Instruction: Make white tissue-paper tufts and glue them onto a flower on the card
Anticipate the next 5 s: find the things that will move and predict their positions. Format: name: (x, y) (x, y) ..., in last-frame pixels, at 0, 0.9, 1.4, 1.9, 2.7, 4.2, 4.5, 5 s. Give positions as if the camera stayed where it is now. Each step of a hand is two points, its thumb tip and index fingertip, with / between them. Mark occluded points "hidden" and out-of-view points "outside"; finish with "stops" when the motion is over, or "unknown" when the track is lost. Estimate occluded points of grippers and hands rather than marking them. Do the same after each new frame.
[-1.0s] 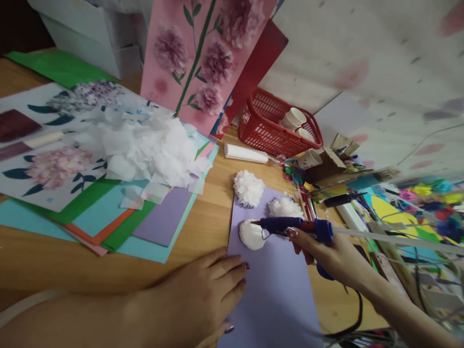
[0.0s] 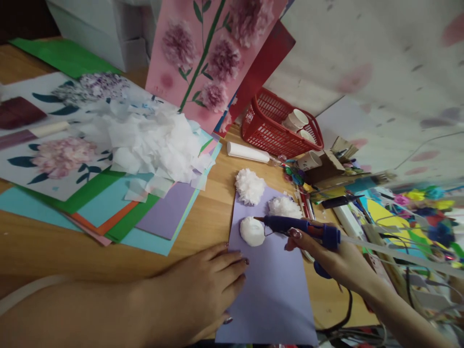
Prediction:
blue hot glue gun: (312, 231) (309, 232) (309, 233) (307, 234) (306, 239) (309, 240) (303, 243) (302, 238)
right hand: (288, 231)/(292, 250) (285, 236)/(296, 252) (283, 236)/(290, 250) (282, 238)/(289, 251) (280, 243)/(286, 255) (285, 243)/(289, 254) (277, 246)/(283, 257) (279, 241)/(284, 252)

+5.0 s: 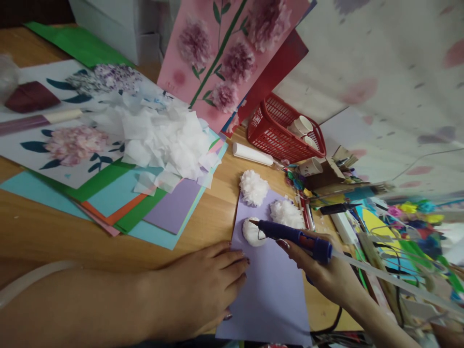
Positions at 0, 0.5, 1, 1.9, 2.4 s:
blue hot glue gun: (304, 241) (311, 238) (307, 250) (309, 244) (306, 252)
right hand: (281, 242)/(285, 253) (289, 237)/(295, 254) (283, 254)/(284, 261) (288, 242)/(291, 258) (283, 250)/(286, 264)

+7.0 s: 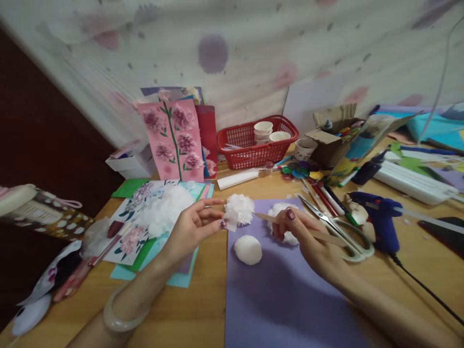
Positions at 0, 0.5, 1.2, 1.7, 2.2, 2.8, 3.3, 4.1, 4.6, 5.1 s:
wooden craft stick: (301, 229) (303, 238) (316, 236) (305, 238) (306, 242) (309, 240) (311, 240) (304, 238) (291, 230) (289, 227)
small white tissue piece: (231, 220) (271, 227) (267, 225) (266, 230) (269, 232) (276, 232) (273, 228) (257, 223) (238, 224) (239, 229)
left hand: (225, 221)/(223, 203) (264, 227)/(263, 204) (261, 219)/(262, 211) (265, 230)/(256, 199) (265, 231)/(254, 194) (268, 238)/(266, 195) (265, 226)/(248, 190) (254, 222)/(243, 194) (233, 223)/(232, 202) (233, 228)/(236, 206)
right hand: (287, 211)/(276, 231) (284, 227)/(277, 229) (282, 233)/(271, 239) (272, 234)/(271, 244) (273, 234)/(268, 242) (281, 229)/(278, 237) (278, 231)/(270, 228) (275, 221)/(270, 228) (270, 221)/(268, 229) (274, 223)/(270, 237)

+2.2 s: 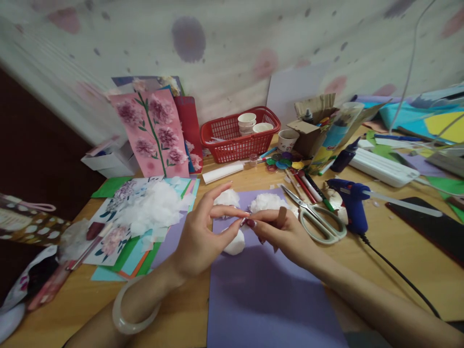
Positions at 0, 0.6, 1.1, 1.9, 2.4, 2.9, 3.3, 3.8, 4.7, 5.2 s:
wooden craft stick: (279, 228) (282, 226) (283, 226) (279, 225) (268, 218) (267, 215) (271, 208) (269, 207) hidden hidden
small white tissue piece: (245, 221) (250, 220) (249, 217) (235, 213) (220, 216) (223, 221) (226, 219) (227, 221) stops
left hand: (242, 220)/(231, 185) (244, 227)/(237, 184) (241, 216)/(224, 182) (231, 212)/(223, 186) (215, 216)/(215, 195) (217, 220)/(220, 199) (221, 221)/(221, 199) (223, 221)/(223, 198) (217, 222)/(223, 198) (218, 223)/(224, 199)
right hand: (249, 223)/(245, 231) (257, 218)/(255, 226) (252, 219)/(247, 217) (251, 210)/(249, 218) (249, 210)/(248, 219) (254, 212)/(251, 226) (263, 203)/(257, 228) (258, 203)/(256, 228) unknown

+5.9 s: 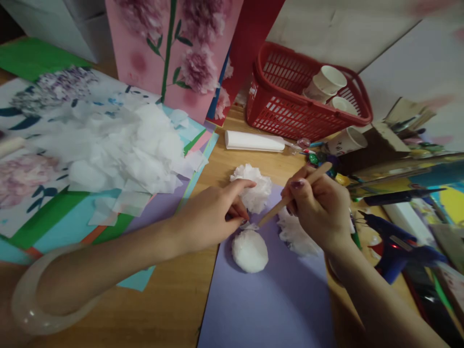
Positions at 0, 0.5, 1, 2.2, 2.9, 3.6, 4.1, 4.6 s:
wooden craft stick: (294, 194) (280, 191) (271, 195) (274, 189) (281, 185) (277, 200) (273, 192) (264, 192)
left hand: (239, 218)/(258, 190) (237, 218)/(257, 190) (236, 218)/(257, 191) (237, 216)/(255, 189) (238, 215)/(256, 188) (230, 208)/(253, 185) stops
right hand: (295, 175)/(289, 200) (282, 171)/(279, 194) (267, 178)/(268, 199) (271, 165)/(271, 189) (283, 155)/(279, 181) (280, 174)/(274, 197) (273, 164)/(269, 190) (260, 163)/(262, 189)

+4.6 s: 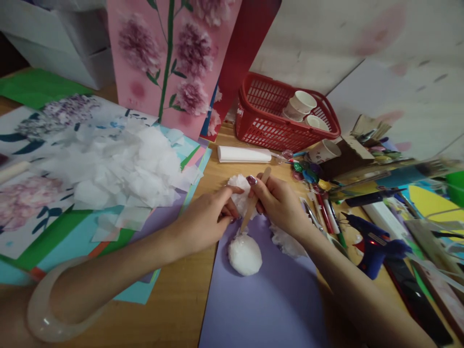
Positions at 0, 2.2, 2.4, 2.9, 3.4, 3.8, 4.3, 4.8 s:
wooden craft stick: (254, 200) outside (319, 225) (263, 209) (250, 208) (233, 204) (236, 198) (231, 204)
left hand: (227, 216)/(244, 196) (234, 223)/(244, 206) (233, 228)/(242, 206) (227, 224)/(241, 202) (222, 226)/(242, 206) (216, 231)/(228, 223) (217, 231)/(234, 216) (217, 231)/(228, 220)
right hand: (249, 175)/(253, 197) outside/(388, 291) (321, 214)/(305, 228) (269, 194)/(263, 210) (249, 190)/(252, 208) (226, 187)/(236, 204) (228, 177)/(237, 197) (223, 188)/(234, 205)

